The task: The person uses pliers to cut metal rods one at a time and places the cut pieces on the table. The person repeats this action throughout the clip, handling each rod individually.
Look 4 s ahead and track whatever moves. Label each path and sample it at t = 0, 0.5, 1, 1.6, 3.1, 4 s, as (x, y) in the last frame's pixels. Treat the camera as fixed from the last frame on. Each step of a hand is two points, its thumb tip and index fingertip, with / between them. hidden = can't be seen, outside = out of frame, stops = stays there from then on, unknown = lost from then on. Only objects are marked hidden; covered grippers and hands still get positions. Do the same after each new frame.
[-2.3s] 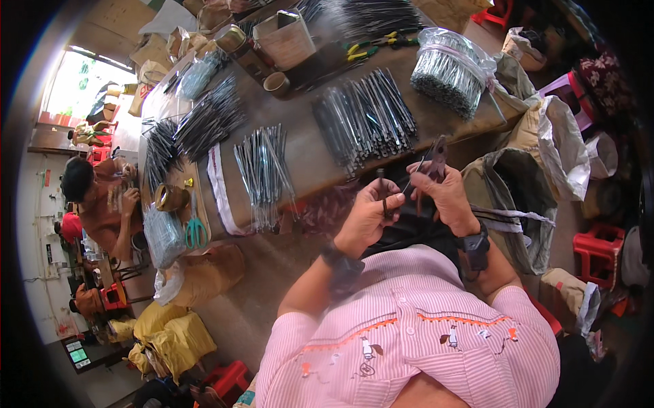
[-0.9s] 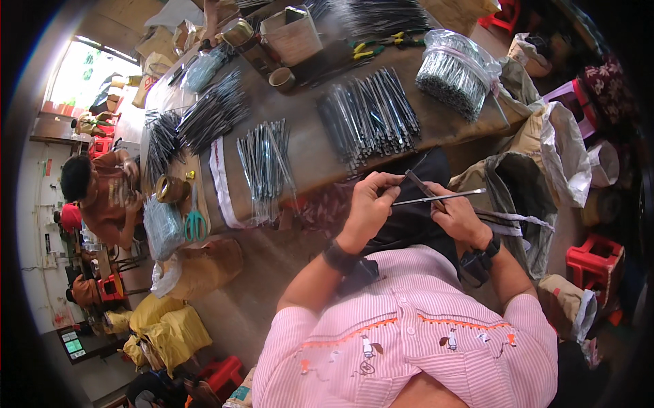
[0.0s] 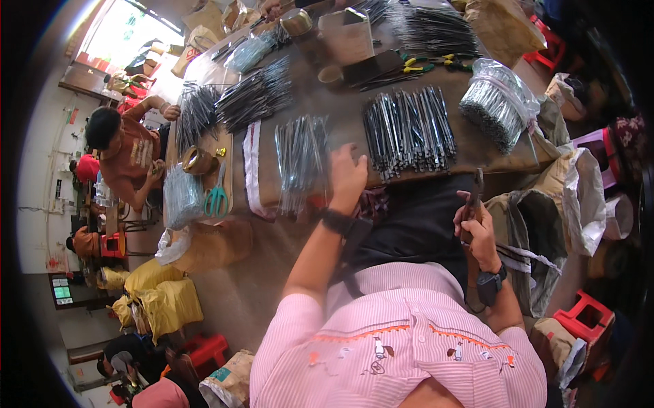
pliers with brown handles: (474, 202) (494, 202) (521, 166) (523, 163) (485, 180) (476, 184)
flat metal rod: hidden (355, 131) (346, 144) (350, 144) (416, 178) (431, 191)
thin metal wire: hidden hidden hidden (516, 150) (453, 189) (450, 199)
left hand: (361, 158)/(351, 147) (357, 160)/(348, 149) (340, 166)/(340, 158) (341, 173)/(345, 162) (425, 204)/(422, 195) (431, 229)/(434, 217)
right hand: (467, 224)/(459, 195) (490, 210)/(483, 200) (509, 165)/(507, 164) (514, 160)/(512, 162) (463, 181)/(465, 177) (457, 189)/(455, 181)

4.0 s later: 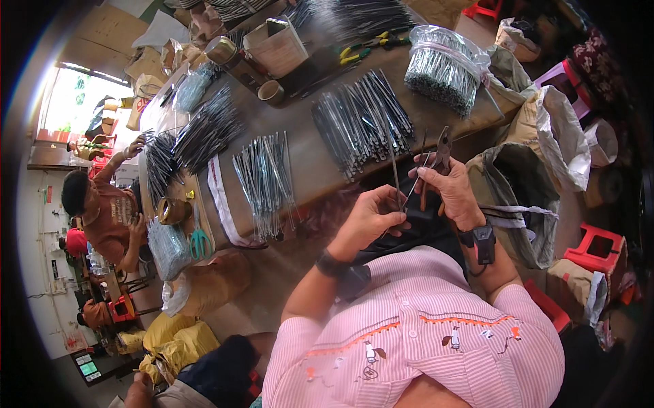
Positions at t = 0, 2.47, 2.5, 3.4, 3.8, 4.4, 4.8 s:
pliers with brown handles: (440, 158) (397, 176) (397, 176) (447, 173) (492, 132) (494, 111) (491, 117)
flat metal rod: (395, 178) (289, 160) (290, 161) hidden hidden hidden hidden
flat metal rod: hidden hidden hidden hidden (312, 151) (326, 162) (323, 166)
left hand: (406, 216)/(406, 203) (305, 193)/(302, 187) (298, 194)/(296, 189) (325, 167)/(313, 162) (314, 177)/(316, 170) (322, 188)/(323, 180) (326, 202)/(325, 192)
right hand: (422, 169)/(419, 160) (408, 200)/(394, 180) (409, 199)/(394, 179) (449, 195)/(438, 186) (495, 136)/(483, 127) (476, 110)/(480, 107) (486, 113)/(482, 111)

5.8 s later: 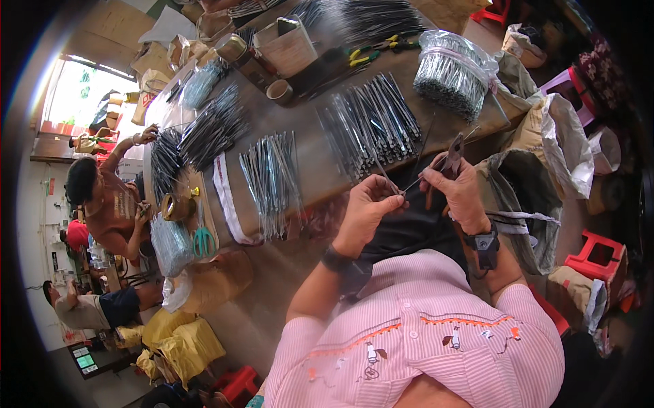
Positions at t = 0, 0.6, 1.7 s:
pliers with brown handles: (452, 161) (453, 161) (440, 173)
flat metal rod: (384, 173) (396, 176) (430, 192)
thin metal wire: (434, 168) (421, 184) (420, 177)
left hand: (401, 198)/(396, 189) (408, 211)/(407, 194) (408, 199)/(406, 197)
right hand: (427, 172)/(430, 169) (433, 169)/(432, 163) (424, 178)/(420, 181)

